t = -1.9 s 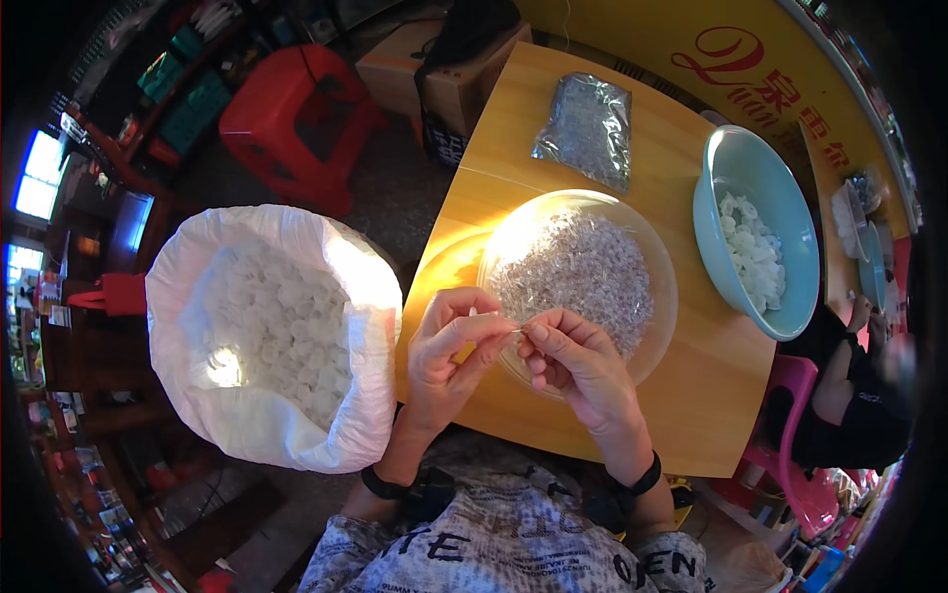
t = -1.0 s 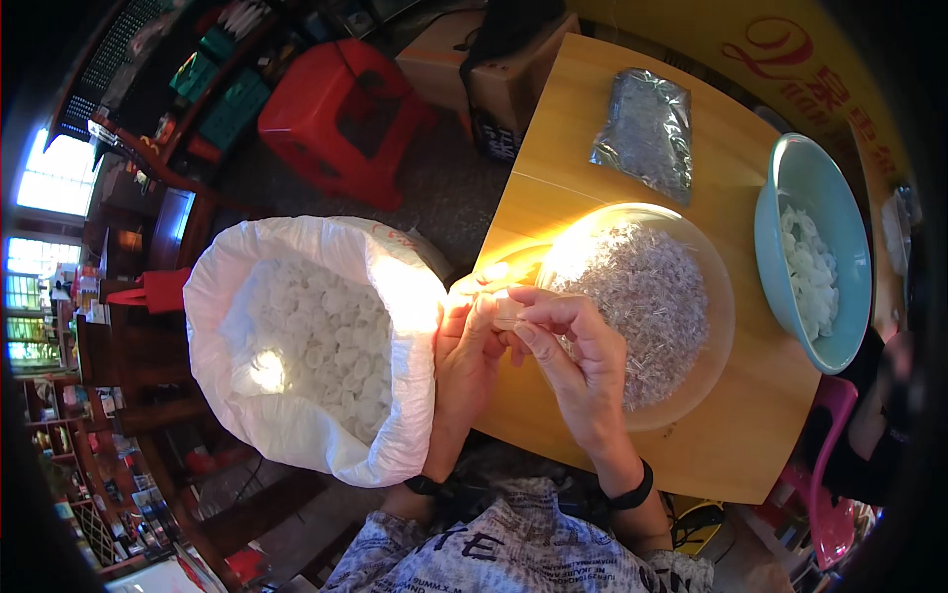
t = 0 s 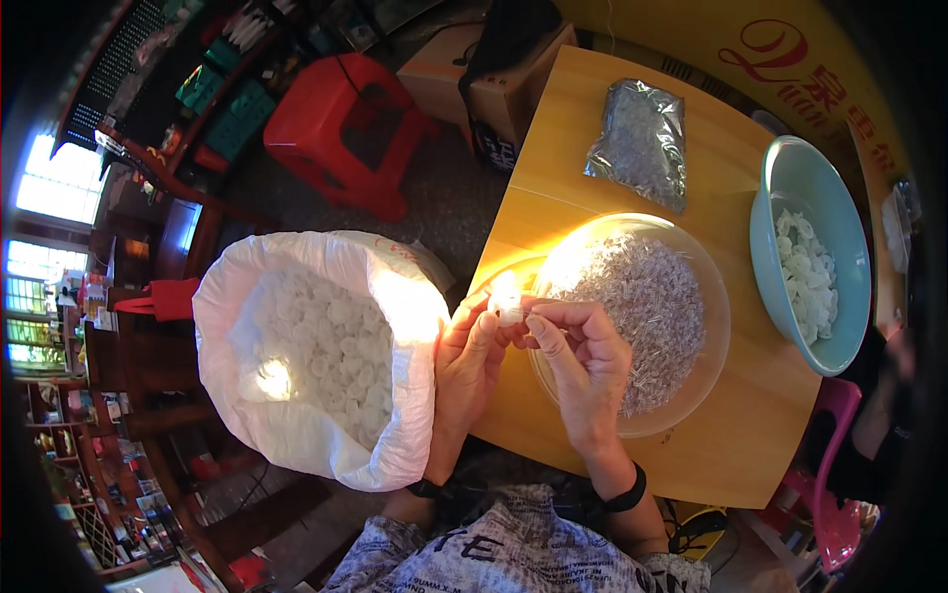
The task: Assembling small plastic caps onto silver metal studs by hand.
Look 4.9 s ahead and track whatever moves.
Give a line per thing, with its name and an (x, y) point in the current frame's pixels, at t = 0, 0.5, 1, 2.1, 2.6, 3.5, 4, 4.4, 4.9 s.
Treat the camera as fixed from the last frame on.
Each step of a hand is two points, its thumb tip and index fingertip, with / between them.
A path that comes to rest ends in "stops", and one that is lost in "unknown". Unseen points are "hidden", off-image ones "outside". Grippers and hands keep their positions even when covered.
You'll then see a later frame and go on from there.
white plastic cap: (507, 310) (506, 312) (511, 313) (576, 372) hidden hidden hidden hidden hidden
small silver metal stud: (524, 316) (524, 315) (526, 315) (589, 372) hidden hidden hidden hidden hidden
white plastic cap: hidden hidden hidden hidden hidden hidden (531, 378) (531, 367) (532, 353)
small silver metal stud: hidden hidden hidden hidden hidden hidden (596, 363) (576, 359) (559, 351)
left hand: (479, 316)/(498, 285) (482, 320)/(495, 290) (494, 328)/(499, 295) (575, 394)/(576, 339) (372, 361)/(362, 327) (324, 360)/(300, 328) (569, 374)/(574, 341) (559, 365)/(563, 357) (546, 354)/(553, 347)
right hand: (538, 326)/(539, 315) (537, 326)/(537, 316) (540, 324)/(543, 316) (600, 376)/(597, 367) (856, 300)/(859, 293) (618, 342)/(621, 338) (607, 363)/(614, 345) (591, 368)/(591, 353) (572, 358)/(570, 345)

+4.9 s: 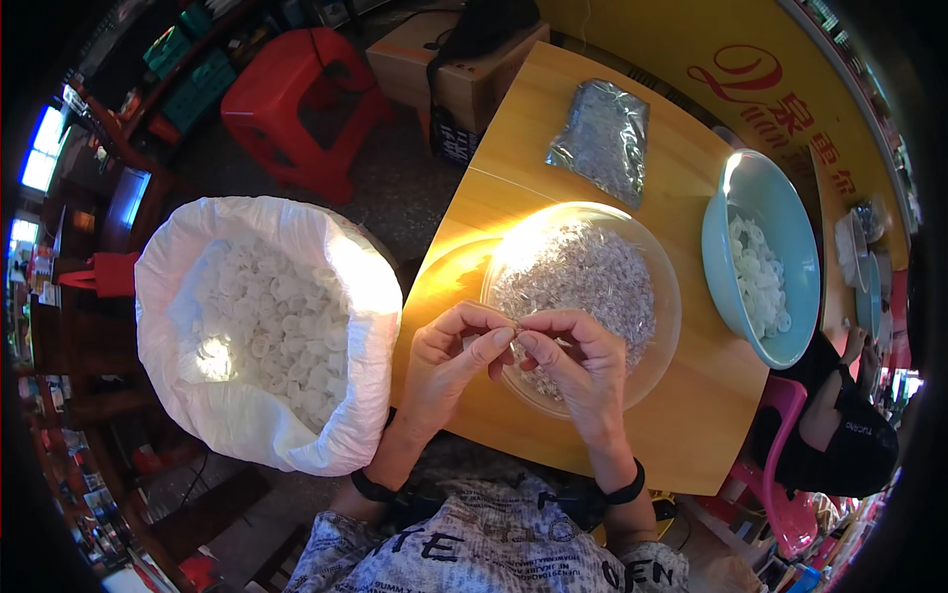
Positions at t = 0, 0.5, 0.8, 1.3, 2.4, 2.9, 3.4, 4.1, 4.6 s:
white plastic cap: (487, 333) (488, 319) (490, 328) (490, 318) (463, 297) (464, 298) (463, 309) stops
small silver metal stud: (515, 332) (515, 327) (514, 337) (517, 325) (482, 304) (483, 304) (486, 315) stops
left hand: (503, 334)/(509, 328) (499, 332)/(493, 293) (500, 342)/(504, 301) (483, 326)/(492, 282) (447, 300)/(460, 275) (450, 307)/(460, 277) (460, 324)/(463, 283) (454, 319)/(460, 283) (453, 319)/(458, 281)
right hand: (529, 339)/(526, 327) (531, 340)/(530, 325) (528, 341)/(527, 326) (530, 333)/(528, 320) (493, 316)/(494, 305) (496, 314)/(495, 306) (506, 317)/(501, 314) unknown

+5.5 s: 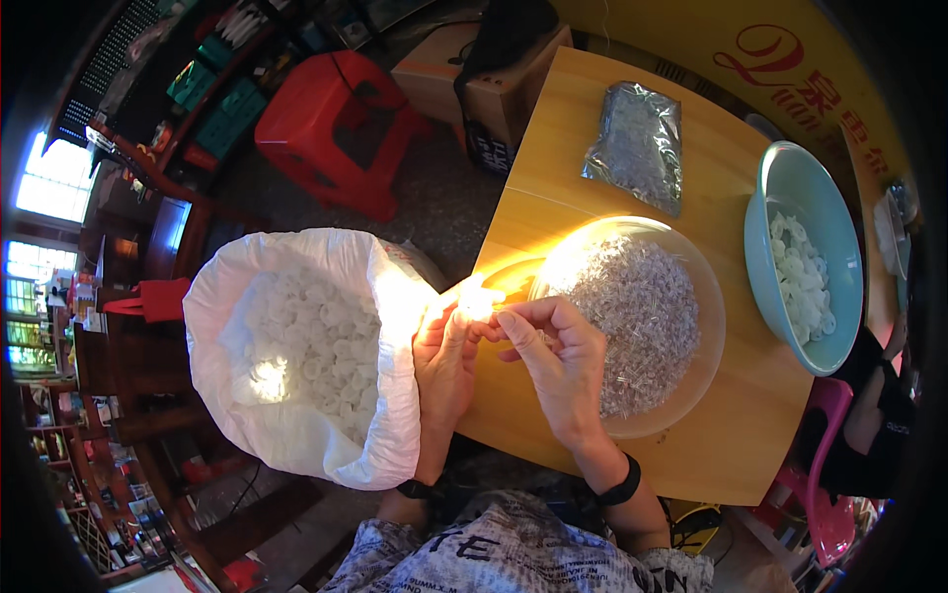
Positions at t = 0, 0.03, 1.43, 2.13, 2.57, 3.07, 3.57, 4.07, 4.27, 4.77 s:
white plastic cap: (477, 305) (477, 305) (483, 312) (546, 377) (565, 393) hidden hidden hidden hidden hidden
small silver metal stud: (496, 310) (496, 309) (502, 312) (563, 377) (577, 392) hidden hidden hidden hidden hidden
left hand: (457, 312)/(469, 286) (457, 313)/(469, 287) (477, 331)/(473, 301) (549, 401)/(545, 347) (565, 414)/(565, 371) (506, 457)/(454, 372) (400, 308)/(387, 277) (362, 331)/(352, 313) (326, 370)/(311, 342) (583, 385)/(588, 370)
right hand: (509, 320)/(509, 317) (509, 321)/(508, 317) (517, 321)/(516, 317) (575, 383)/(573, 370) (587, 396)/(584, 385) (828, 325)/(828, 307) unknown

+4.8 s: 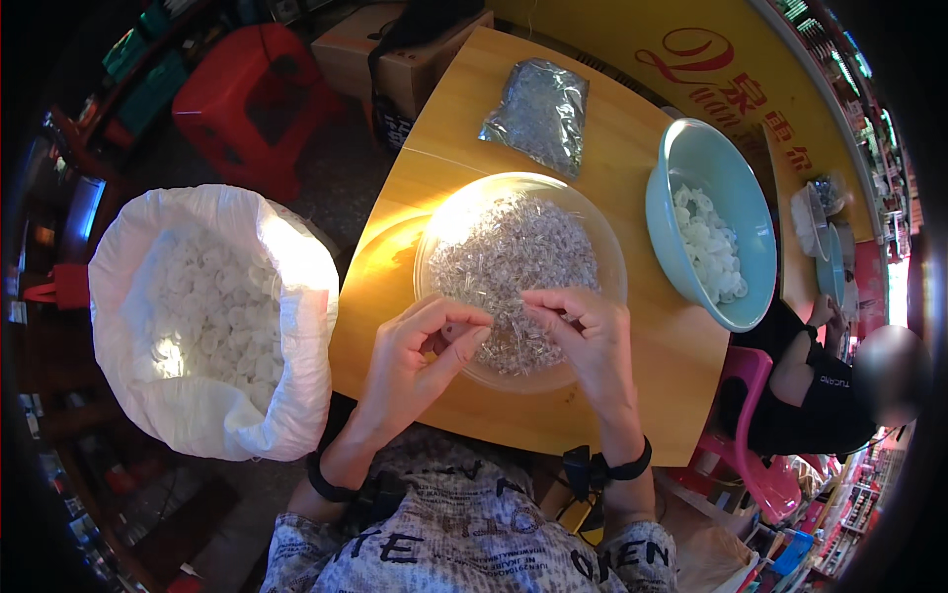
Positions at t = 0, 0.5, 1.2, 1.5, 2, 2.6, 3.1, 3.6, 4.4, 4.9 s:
white plastic cap: hidden hidden (411, 268) (398, 265) (398, 261) (399, 265) (403, 269) (433, 296) hidden hidden
small silver metal stud: (518, 302) (491, 318) (426, 281) (414, 269) (414, 261) (417, 262) (420, 267) (449, 296) hidden hidden
left hand: (480, 339)/(484, 323) (476, 332)/(478, 314) (408, 278)/(414, 252) (404, 284)/(409, 261) (400, 275)/(395, 243) (403, 283)/(397, 240) (409, 292)/(400, 247) (436, 325)/(430, 263) (279, 349)/(243, 292) (276, 321)/(253, 273)
right hand: (535, 312)/(533, 298) (507, 326)/(499, 316) (441, 297)/(443, 280) (426, 284)/(426, 267) (424, 275)/(427, 264) (428, 277)/(428, 263) (433, 277)/(432, 264) (461, 303)/(459, 290) (764, 297)/(764, 290) (598, 311)/(604, 294)

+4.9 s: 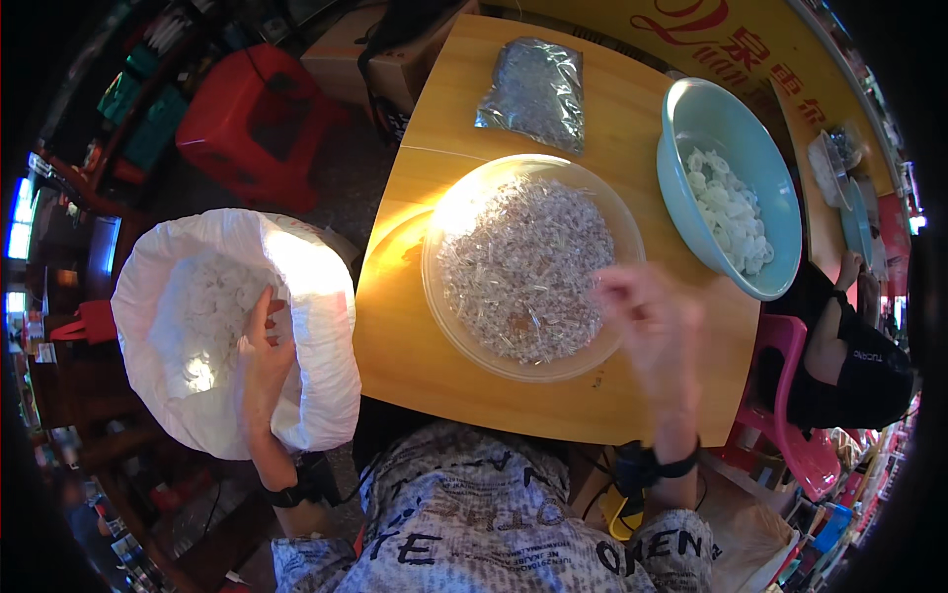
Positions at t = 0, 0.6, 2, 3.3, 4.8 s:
left hand: (302, 329)/(275, 287) (278, 332)/(277, 311) (412, 354)/(426, 335) (427, 302)/(427, 286) (413, 309)/(408, 270)
right hand: (620, 292)/(624, 273) (538, 314)/(541, 305) (638, 408)/(647, 406) (508, 329)/(509, 318) (449, 305)/(449, 293)

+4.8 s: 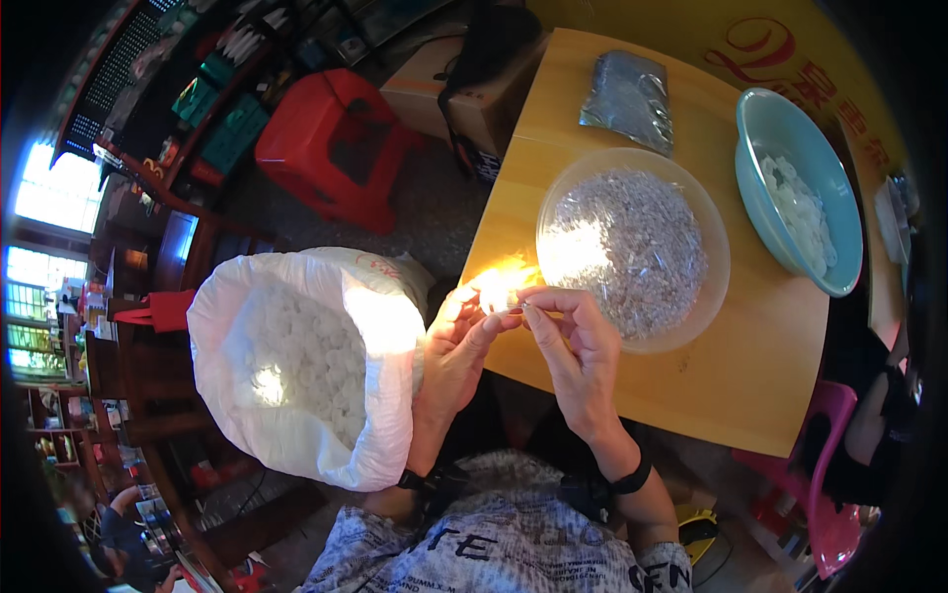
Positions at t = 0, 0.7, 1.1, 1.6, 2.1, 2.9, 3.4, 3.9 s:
white plastic cap: (496, 299) (491, 288) (486, 297) (480, 310) (473, 322) (492, 334) (479, 318) (480, 318)
small silver metal stud: (521, 304) (528, 281) (518, 312) (519, 326) (514, 326) (513, 336) (496, 321) (497, 319)
left hand: (493, 318)/(492, 277) (487, 307)/(490, 276) (495, 316)/(512, 314) (508, 338)/(505, 326) (471, 319)/(495, 305) (479, 335)/(498, 308) (466, 330)/(470, 294) (470, 332)/(471, 295)
right hand: (533, 317)/(535, 304) (540, 296)/(536, 285) (536, 322)/(535, 308) (531, 332)/(529, 330) (527, 336)/(529, 330) (528, 349)/(525, 337) (509, 336)/(505, 324) (508, 333)/(504, 320)

